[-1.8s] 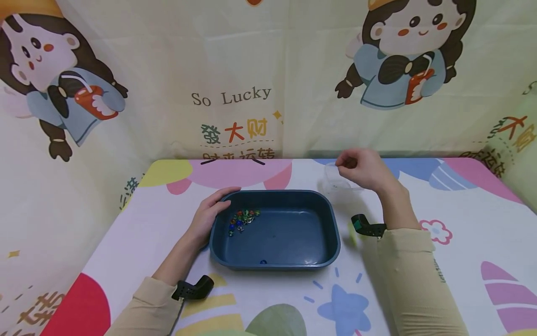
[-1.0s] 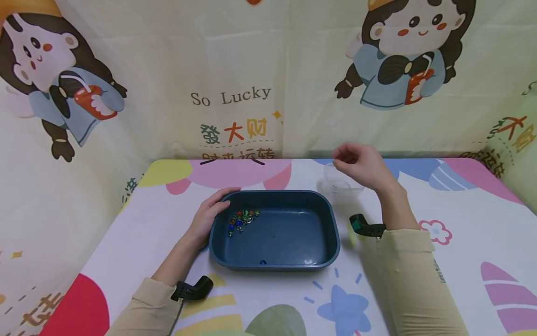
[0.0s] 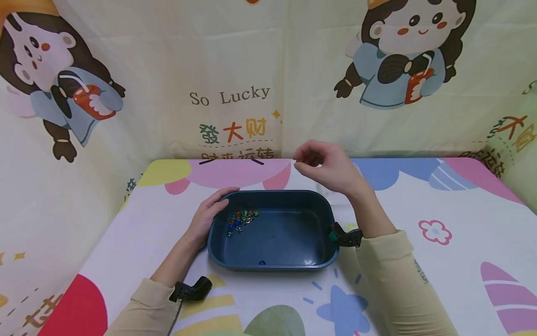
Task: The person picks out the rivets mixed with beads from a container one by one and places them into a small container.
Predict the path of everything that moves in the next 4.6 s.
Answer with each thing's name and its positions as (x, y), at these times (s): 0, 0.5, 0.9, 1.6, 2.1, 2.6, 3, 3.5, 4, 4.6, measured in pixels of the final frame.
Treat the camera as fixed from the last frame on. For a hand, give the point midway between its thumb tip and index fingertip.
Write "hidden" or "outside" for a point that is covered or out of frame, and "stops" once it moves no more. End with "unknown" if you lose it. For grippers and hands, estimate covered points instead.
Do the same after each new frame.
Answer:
right hand: (295, 164) (280, 173) (275, 177) (276, 175) (264, 183) (254, 195) (246, 207) (247, 218) (248, 224) (250, 228)

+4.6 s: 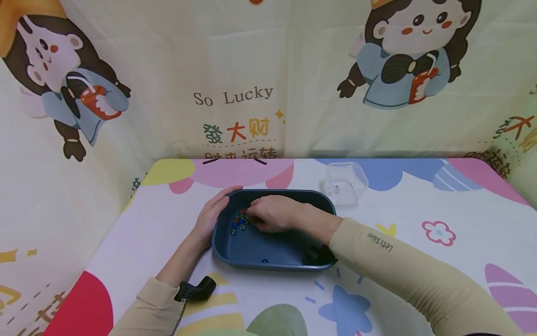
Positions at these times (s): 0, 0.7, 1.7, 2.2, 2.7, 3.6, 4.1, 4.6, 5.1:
small silver rivet: hidden hidden (251, 219) (253, 211) (254, 204) (268, 184) (292, 171) (316, 163) (328, 165)

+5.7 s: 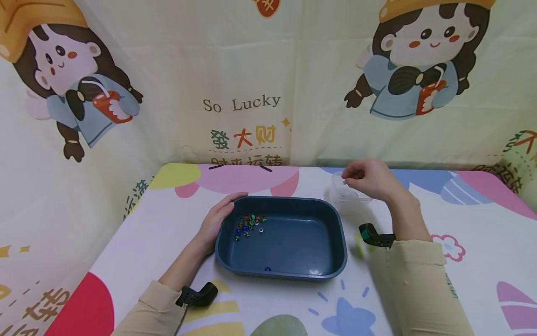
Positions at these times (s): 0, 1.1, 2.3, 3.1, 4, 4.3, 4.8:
small silver rivet: (344, 181) (331, 198) stops
right hand: (346, 180) (323, 171) (282, 191) (267, 203) (256, 233) (256, 236) (260, 237)

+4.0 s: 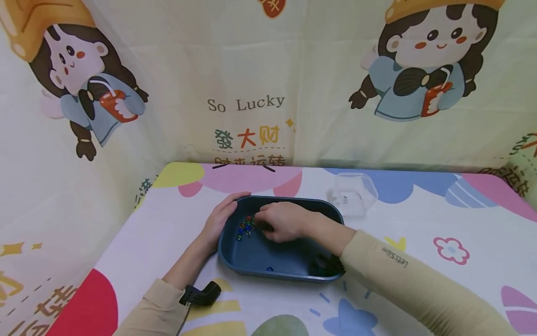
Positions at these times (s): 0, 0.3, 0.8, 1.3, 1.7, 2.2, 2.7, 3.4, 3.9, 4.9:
small silver rivet: hidden hidden (260, 227) (263, 222) (270, 216) (272, 209) (292, 190) (323, 177) (340, 178) (343, 199)
right hand: (258, 233) (259, 235) (263, 237) (265, 227) (272, 219) (273, 212) (293, 194) (325, 180) (342, 181) (341, 174)

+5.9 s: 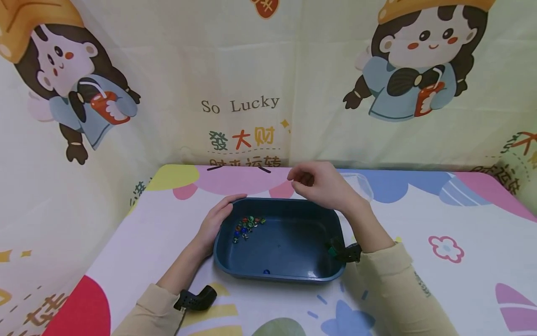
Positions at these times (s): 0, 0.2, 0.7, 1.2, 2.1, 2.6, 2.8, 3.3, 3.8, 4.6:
right hand: (290, 185) (280, 192) (267, 206) (259, 218) (253, 230) (253, 233) (253, 234) (253, 231) (254, 234) (256, 228)

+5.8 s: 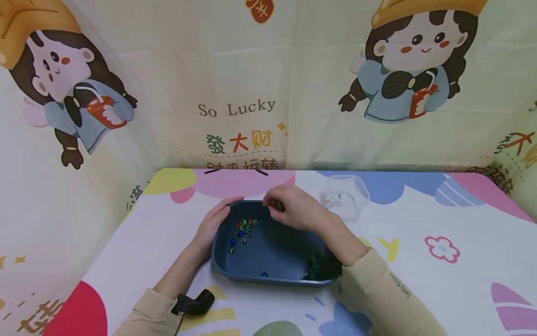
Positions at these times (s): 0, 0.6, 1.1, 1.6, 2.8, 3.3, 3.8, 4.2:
small silver rivet: (266, 206) (271, 197) (292, 186) (312, 179) (338, 183) (340, 183) (338, 196) (338, 196)
right hand: (267, 209) (272, 198) (293, 189) (314, 183) (341, 186) (342, 184) (337, 181) (332, 179)

